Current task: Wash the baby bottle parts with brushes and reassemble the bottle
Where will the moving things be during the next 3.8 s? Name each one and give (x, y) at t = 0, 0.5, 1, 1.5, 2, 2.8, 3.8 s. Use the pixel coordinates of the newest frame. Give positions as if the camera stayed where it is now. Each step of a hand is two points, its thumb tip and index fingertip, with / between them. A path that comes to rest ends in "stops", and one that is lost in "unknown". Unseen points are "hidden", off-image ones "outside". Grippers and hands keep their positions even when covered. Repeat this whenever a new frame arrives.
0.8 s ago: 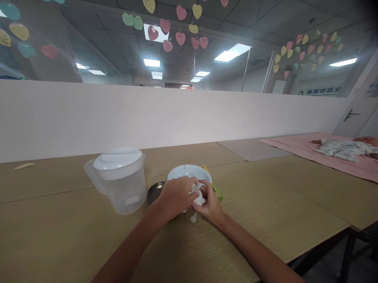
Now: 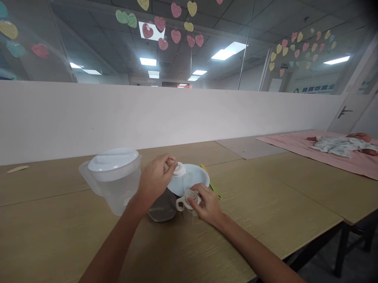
white bottle screw ring: (179, 170) (170, 168) (164, 168) (163, 170) (164, 172) (164, 170) (187, 162)
bottle straw with disc and weighted ball: (190, 197) (198, 165) (187, 178) hidden hidden hidden hidden
left hand: (176, 162)/(175, 165) (166, 159)/(166, 160) (161, 159)/(161, 162) (159, 160)/(159, 162) (161, 162)/(161, 164) (162, 160)/(162, 163) (181, 158)/(180, 159)
right hand: (189, 199)/(190, 193) (198, 151)/(200, 151) (189, 183)/(187, 175) (191, 211)/(182, 196) (175, 189)/(179, 191) (194, 188)/(194, 186) (188, 172)/(181, 164)

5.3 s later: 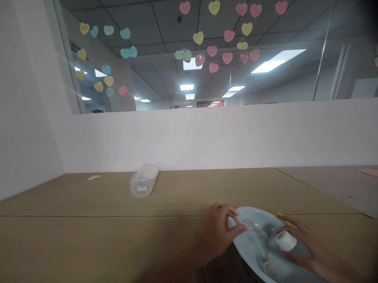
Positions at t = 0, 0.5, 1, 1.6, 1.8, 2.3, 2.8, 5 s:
clear plastic pitcher with white lid: (145, 179) (145, 179) (141, 182) (136, 185) (146, 212) (184, 245) (185, 243) (177, 261)
white bottle screw ring: (285, 241) (277, 244) (268, 247) stops
left hand: (240, 226)/(234, 218) (170, 164)/(168, 163) unknown

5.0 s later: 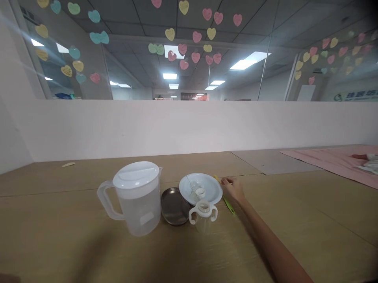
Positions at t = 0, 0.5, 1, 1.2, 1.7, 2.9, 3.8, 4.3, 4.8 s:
clear plastic pitcher with white lid: (139, 199) (139, 199) (155, 185) (162, 179) (166, 183) (176, 189) (153, 182) (144, 179) (144, 180)
yellow sponge brush with green handle: (225, 200) (225, 200) (225, 200) (225, 200) (225, 200) (225, 200) (225, 200) (225, 190) (233, 172)
right hand: (224, 179)/(221, 184) (224, 178)/(221, 184) (226, 175)/(221, 185) (229, 177)/(225, 188) (229, 179)/(229, 190) (228, 180)/(227, 190) (229, 184)/(228, 193) (222, 194)/(224, 194) (233, 180)/(232, 178)

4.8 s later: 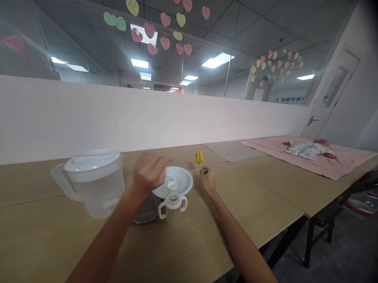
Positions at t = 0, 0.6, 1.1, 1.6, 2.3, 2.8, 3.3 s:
yellow sponge brush with green handle: (201, 164) (195, 164) (195, 164) (188, 160) (181, 165) (175, 174) (174, 181)
bottle straw with disc and weighted ball: hidden hidden hidden (168, 173) (163, 163) (162, 166) (162, 170)
right hand: (201, 172)/(201, 170) (198, 171)/(197, 169) (197, 171)/(196, 169) (194, 171)/(192, 166) (189, 177)/(185, 172) (186, 181)/(183, 176) (186, 185)/(183, 180)

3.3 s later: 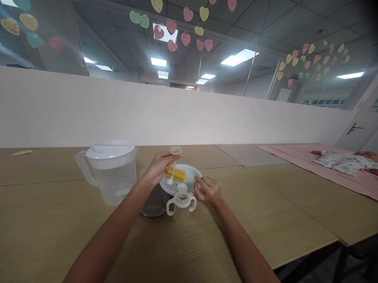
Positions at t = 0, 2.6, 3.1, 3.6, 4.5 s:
yellow sponge brush with green handle: (184, 178) (197, 166) (197, 166) (198, 165) (194, 166)
bottle straw with disc and weighted ball: (174, 165) (142, 199) stops
right hand: (196, 183)/(193, 178) (205, 177)/(204, 173) stops

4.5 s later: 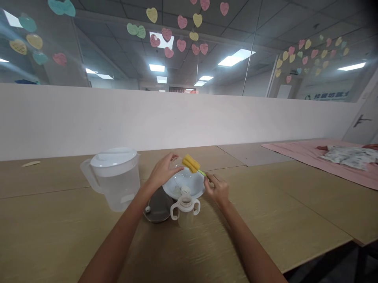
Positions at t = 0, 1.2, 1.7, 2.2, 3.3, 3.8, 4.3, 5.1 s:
yellow sponge brush with green handle: (197, 169) (199, 172) (201, 170) (199, 170) (193, 176) (192, 176) (192, 174) (196, 171)
clear bottle cap: (175, 164) (161, 170) (155, 193) hidden (160, 196) (160, 196) (160, 196) hidden
clear silicone nipple: (178, 191) (178, 191) (178, 191) hidden (174, 173) (174, 169) (172, 163) (161, 206)
left hand: (184, 167)/(180, 157) (167, 171)/(169, 151) (160, 191)/(160, 176) unknown

